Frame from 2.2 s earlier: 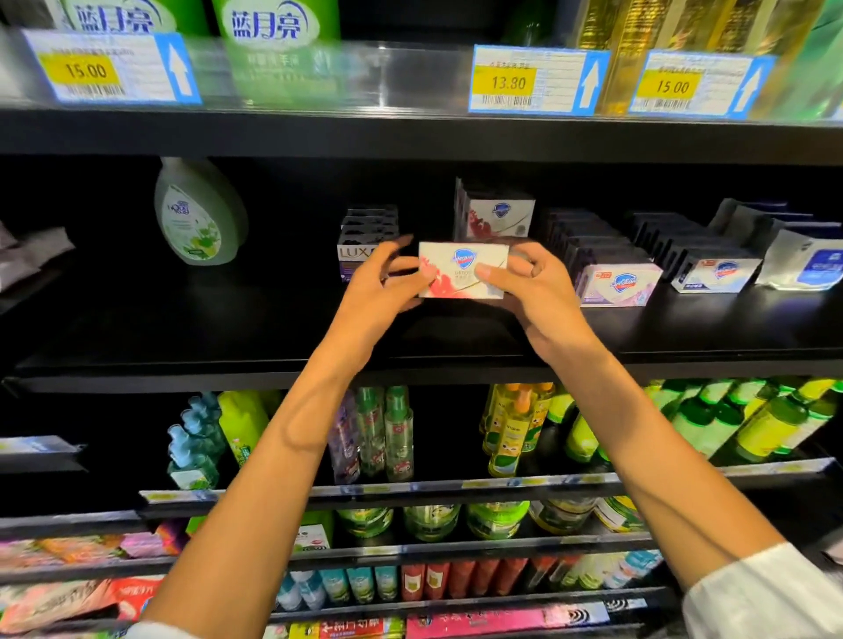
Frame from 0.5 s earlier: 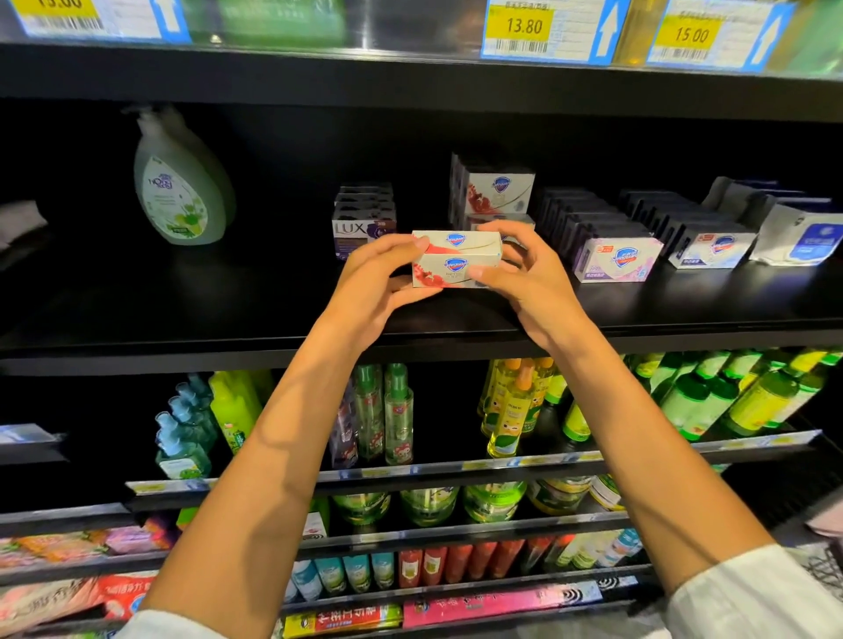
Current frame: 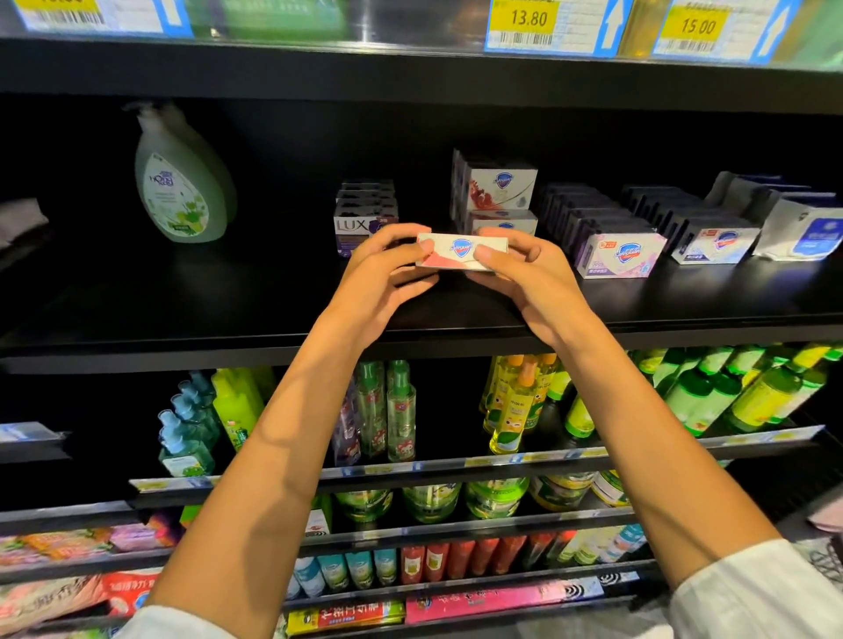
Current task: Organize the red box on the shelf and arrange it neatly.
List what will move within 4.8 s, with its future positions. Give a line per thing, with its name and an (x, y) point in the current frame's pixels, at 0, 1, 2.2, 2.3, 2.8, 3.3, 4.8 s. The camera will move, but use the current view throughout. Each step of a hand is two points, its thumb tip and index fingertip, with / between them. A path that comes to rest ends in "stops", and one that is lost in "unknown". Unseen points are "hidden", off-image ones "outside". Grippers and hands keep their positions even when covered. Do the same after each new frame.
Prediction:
white and red soap box: (461, 252) (457, 254) (458, 255) (458, 258) (453, 261) (451, 262) (357, 269)
left hand: (429, 248)/(430, 238) (429, 251)/(423, 235) (419, 226)/(428, 242) (422, 237)/(430, 247) (422, 261)/(423, 239) (435, 267)/(427, 243) (420, 346)/(411, 303)
right hand: (476, 256)/(477, 244) (479, 259)/(484, 237) (484, 255)/(482, 240) (482, 258)/(481, 242) (484, 239)/(482, 235) (474, 265)/(481, 234) (508, 237)/(531, 229)

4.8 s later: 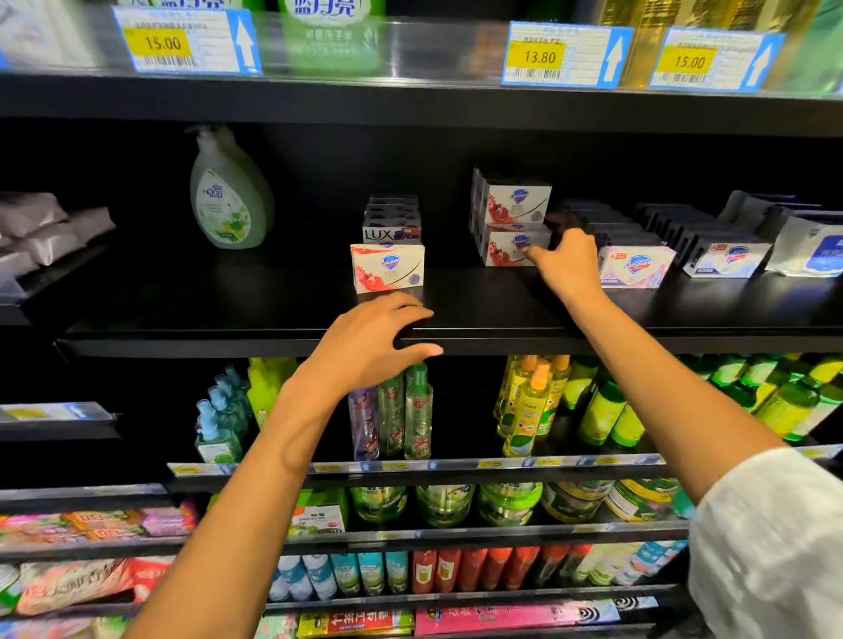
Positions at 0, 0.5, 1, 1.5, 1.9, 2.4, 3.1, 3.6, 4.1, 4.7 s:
white and red soap box: (516, 246) (505, 252) (500, 258) (494, 268) (493, 264) (495, 266) (491, 267) (491, 268) (495, 268) (488, 271)
left hand: (439, 343)/(432, 305) (436, 340)/(432, 304) (456, 294)/(444, 262) (468, 255)/(472, 257) (466, 261)/(469, 254) (465, 253)/(466, 254) (464, 278)/(461, 249) (458, 256)/(466, 258) (463, 267)/(464, 246) (459, 270)/(459, 252)
right hand: (524, 248)/(546, 241) (514, 259)/(535, 253) (521, 260)/(527, 251) (516, 276)/(522, 251) (527, 244)/(510, 250) (517, 269)/(515, 249) (516, 267)/(513, 251) (512, 279)/(519, 241) (520, 261)/(507, 260) (514, 273)/(517, 240)

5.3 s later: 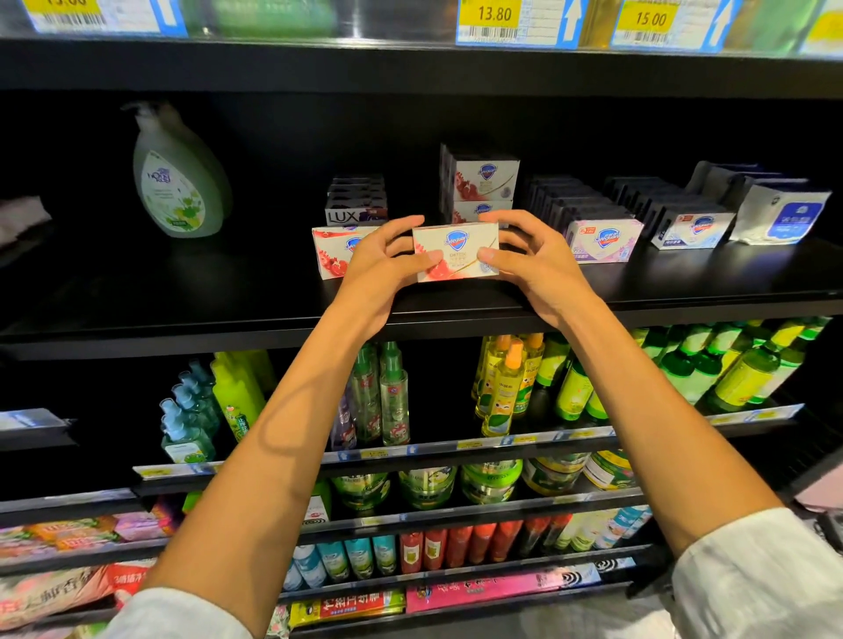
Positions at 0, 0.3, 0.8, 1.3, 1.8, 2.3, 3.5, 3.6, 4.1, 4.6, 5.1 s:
white and red soap box: (456, 252) (440, 251) (366, 278) (357, 263) stops
white and red soap box: (485, 181) (485, 181) (485, 181) (485, 181) (485, 181) (485, 179) (486, 233) (487, 236) (474, 247) (474, 244) (471, 251)
left hand: (439, 260)/(427, 227) (421, 261)/(409, 234) (357, 288)/(339, 253) (348, 273)/(329, 237) (412, 283)/(400, 254) (459, 315)/(454, 288) (447, 282)/(437, 248) (444, 275)/(434, 249) (447, 236)/(453, 241) (450, 248)/(449, 233) (442, 246)/(442, 230)
right hand: (482, 256)/(484, 225) (472, 263)/(479, 228) (445, 332)/(439, 288) (446, 331)/(439, 287) (472, 237)/(478, 229) (480, 190)/(517, 169) (497, 238)/(505, 225) (498, 241)/(506, 226) (485, 258)/(494, 232) (499, 234)/(487, 236) (491, 255)/(493, 223)

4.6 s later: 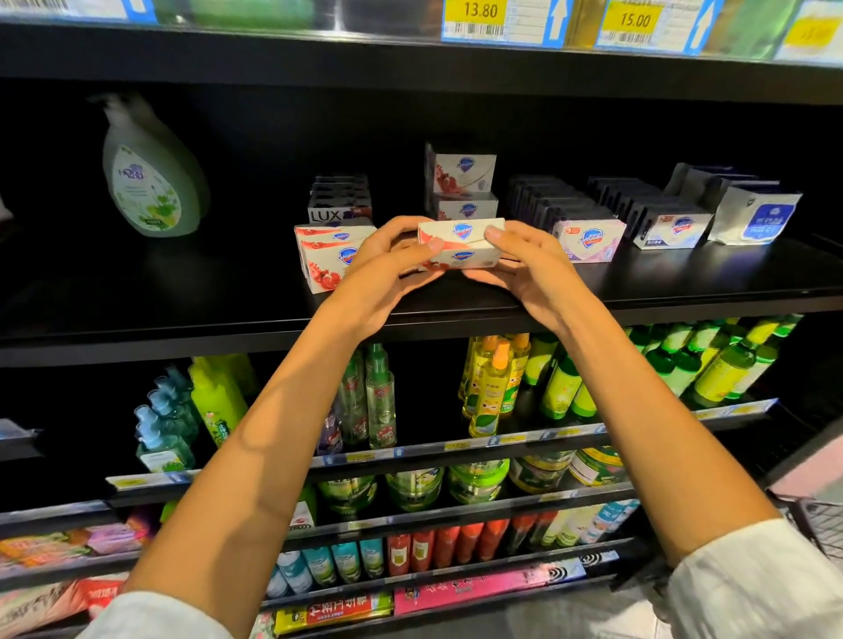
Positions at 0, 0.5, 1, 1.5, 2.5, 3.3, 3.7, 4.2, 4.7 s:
white and red soap box: (461, 244) (458, 251) (457, 251) (462, 253) (464, 254) (461, 248) (451, 250) (360, 284) (351, 273)
left hand: (437, 248)/(436, 233) (429, 246)/(428, 230) (437, 263)/(430, 220) (430, 237)/(433, 237) (428, 240)/(433, 235) (438, 259)/(428, 230) (429, 262)/(420, 231) (345, 297)/(326, 256) (336, 285)/(314, 244)
right hand: (486, 234)/(474, 236) (478, 255)/(480, 223) (482, 247)/(476, 232) (481, 257)/(486, 227) (483, 257)/(484, 236) (480, 263)/(484, 227) (476, 258)/(482, 219) (435, 329)/(426, 287) (437, 330)/(427, 287)

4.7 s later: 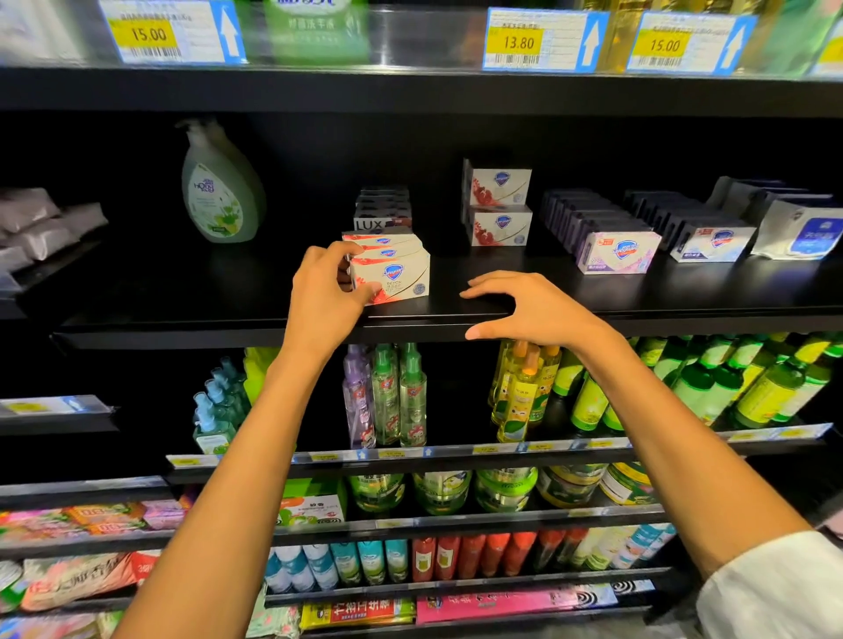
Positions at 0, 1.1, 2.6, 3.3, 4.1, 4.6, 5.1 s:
white and red soap box: (501, 227) (500, 227) (513, 254) (511, 253) (510, 263) stops
left hand: (377, 288)/(359, 251) (458, 330)/(458, 295) (492, 247)/(490, 246) (486, 253)/(488, 251) (487, 271)/(486, 249) (487, 275)/(483, 238) (481, 252)/(490, 254)
right hand: (469, 332)/(461, 293) (502, 238)/(530, 208) (532, 258)/(532, 239) (540, 239)/(528, 243) (535, 253)/(529, 232) (534, 256)/(528, 240) (534, 266)/(535, 233)

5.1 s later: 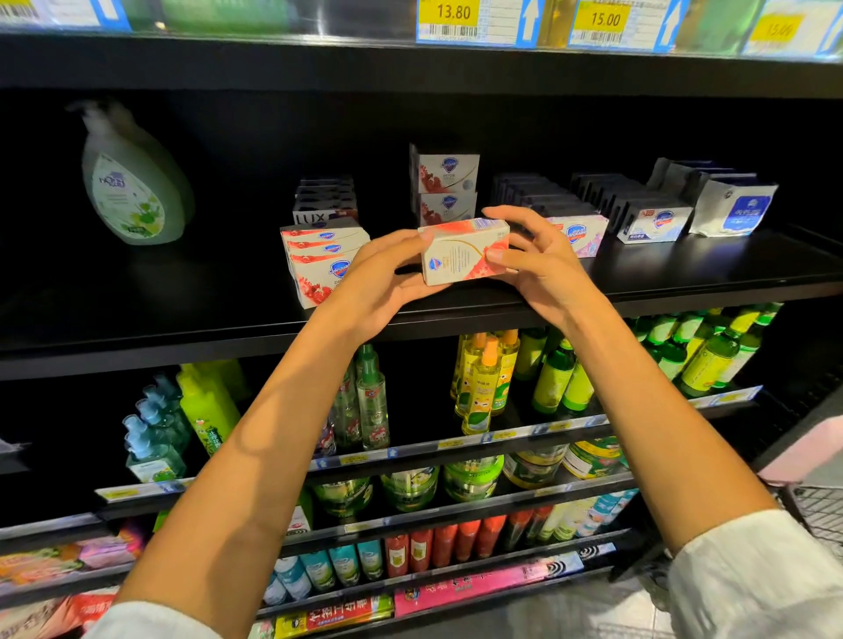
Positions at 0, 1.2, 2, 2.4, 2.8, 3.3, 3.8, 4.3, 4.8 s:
white and red soap box: (465, 250) (465, 250) (463, 255) (393, 224) (322, 204) stops
left hand: (431, 243)/(441, 244) (431, 256)/(433, 235) (439, 270)/(427, 234) (370, 245)/(351, 199) (305, 215)/(280, 176) (305, 222)/(281, 184) (385, 265)/(381, 243) (439, 316)/(439, 287) (439, 319)/(438, 292)
right hand: (487, 255)/(486, 220) (486, 258)/(483, 222) (481, 264)/(483, 218) (453, 293)/(443, 264) (446, 326)/(432, 290) (446, 325)/(433, 291) (461, 250)/(456, 242) (451, 194)/(472, 178) (443, 182)/(469, 170)

